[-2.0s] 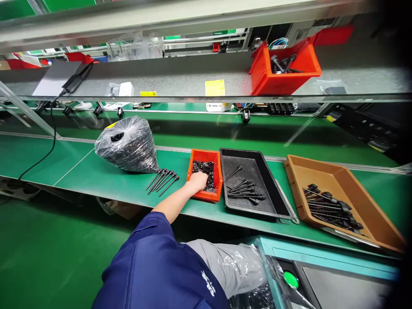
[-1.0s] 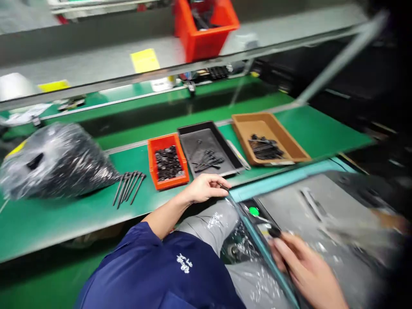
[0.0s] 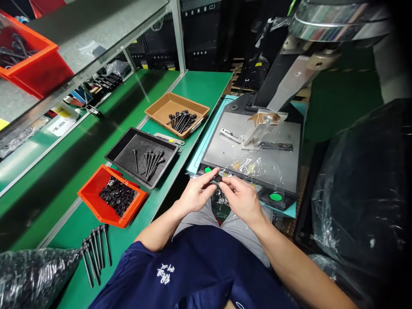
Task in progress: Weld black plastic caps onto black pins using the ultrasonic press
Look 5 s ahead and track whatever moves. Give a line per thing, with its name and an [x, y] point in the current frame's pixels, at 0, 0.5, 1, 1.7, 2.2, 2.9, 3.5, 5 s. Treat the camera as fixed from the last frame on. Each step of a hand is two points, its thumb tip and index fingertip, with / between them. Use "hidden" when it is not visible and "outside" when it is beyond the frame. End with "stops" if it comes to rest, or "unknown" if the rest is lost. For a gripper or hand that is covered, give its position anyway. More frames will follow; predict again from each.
clear plastic film sheet: [237, 182] [237, 182] [237, 182] [237, 182] [237, 182] [237, 182] [237, 182] [260, 147]
black plastic pin: [219, 181] [224, 181] [240, 177] [265, 133] [265, 125] [266, 124] [267, 124] hidden
black plastic cap: [218, 178] [224, 178] [239, 174] [261, 122] [266, 115] [268, 114] [268, 115] hidden
left hand: [216, 187]/[220, 169] [219, 192]/[228, 168] [242, 183]/[248, 168] [268, 127]/[261, 119] [265, 118]/[268, 113] [271, 114]/[268, 115] [257, 112]/[260, 110] [230, 154]/[246, 148]
right hand: [222, 182]/[219, 184] [225, 182]/[225, 186] [240, 178]/[237, 179] [285, 162]/[283, 157] [279, 185]/[273, 181] [285, 185]/[277, 182] [290, 186]/[283, 184] [292, 142]/[296, 137]

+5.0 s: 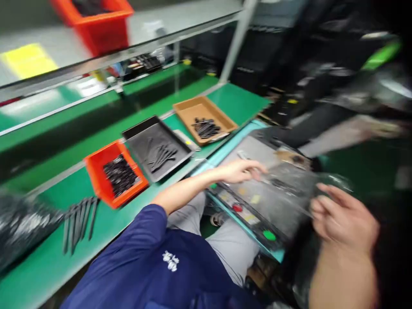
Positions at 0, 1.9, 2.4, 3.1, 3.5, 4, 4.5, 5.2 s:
left hand: [250, 177]/[270, 178] [308, 219]/[318, 212] unknown
right hand: [324, 192]/[328, 189] [371, 228]/[378, 226] [279, 254]/[291, 253] [276, 238]/[292, 242] [277, 236]/[291, 239] [276, 254]/[286, 257] [288, 238]/[294, 238] unknown

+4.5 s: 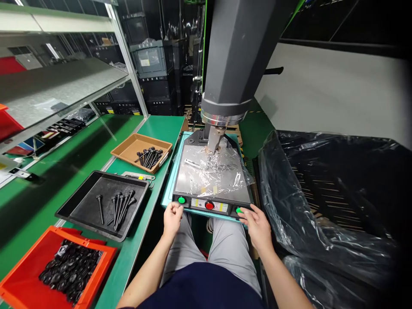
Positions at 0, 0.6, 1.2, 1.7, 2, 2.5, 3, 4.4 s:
clear plastic film sheet: [216, 172] [216, 169] [213, 196] [212, 205] stops
black plastic pin: [213, 155] [213, 155] [213, 155] [213, 155] [213, 155] [212, 153] [216, 176] [213, 193]
black plastic cap: [214, 149] [214, 149] [214, 149] [214, 149] [214, 149] [213, 148] [222, 163] [216, 180]
left hand: [183, 205]/[180, 208] [191, 183]/[191, 184] [182, 219]/[181, 214] [183, 228]/[179, 220] [182, 231]/[178, 219] [182, 230]/[178, 219] [193, 210]/[191, 202] [214, 209]/[217, 206]

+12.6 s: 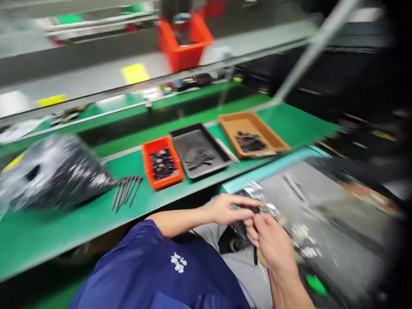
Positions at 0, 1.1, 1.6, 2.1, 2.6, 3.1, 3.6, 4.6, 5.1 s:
clear plastic film sheet: [277, 227] [277, 227] [277, 227] [277, 227] [277, 227] [277, 227] [288, 240] [338, 225] [361, 208]
black plastic pin: [256, 245] [303, 239] [314, 242] [358, 224] [375, 200] stops
black plastic cap: [256, 209] [319, 240] [331, 245] [387, 209] outside [411, 198] [404, 196] stops
left hand: [259, 219]/[266, 208] [321, 242]/[320, 238] [325, 251]/[335, 246] [406, 219]/[387, 206] outside/[401, 189] outside/[401, 198] [319, 183]/[320, 179] [347, 180]/[332, 176] [355, 160]/[343, 159]
right hand: [248, 215]/[248, 225] [313, 245]/[308, 243] [325, 249]/[320, 245] [348, 225]/[370, 221] [352, 247]/[354, 241] [354, 256]/[352, 249] [405, 280]/outside outside outside

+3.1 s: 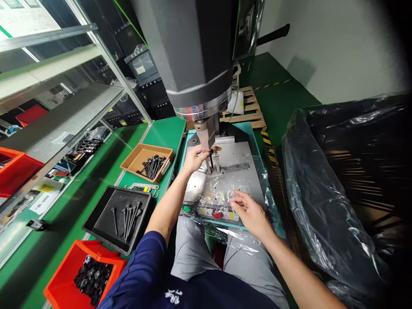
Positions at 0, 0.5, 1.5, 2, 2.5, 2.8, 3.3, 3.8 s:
clear plastic film sheet: [227, 210] [227, 211] [217, 187] [213, 168] [216, 176] stops
left hand: [211, 153]/[210, 154] [191, 172]/[191, 167] [187, 169]/[186, 169] [185, 151]/[184, 152] [180, 152]/[177, 149] [173, 201]/[166, 192] [186, 208]/[178, 200] [186, 211]/[178, 201]
right hand: [231, 202]/[231, 194] [255, 182]/[259, 175] [242, 156]/[251, 149] [230, 132]/[236, 128] [243, 124]/[248, 126] [280, 206]/[290, 201] [256, 220]/[268, 218] [256, 226]/[268, 217]

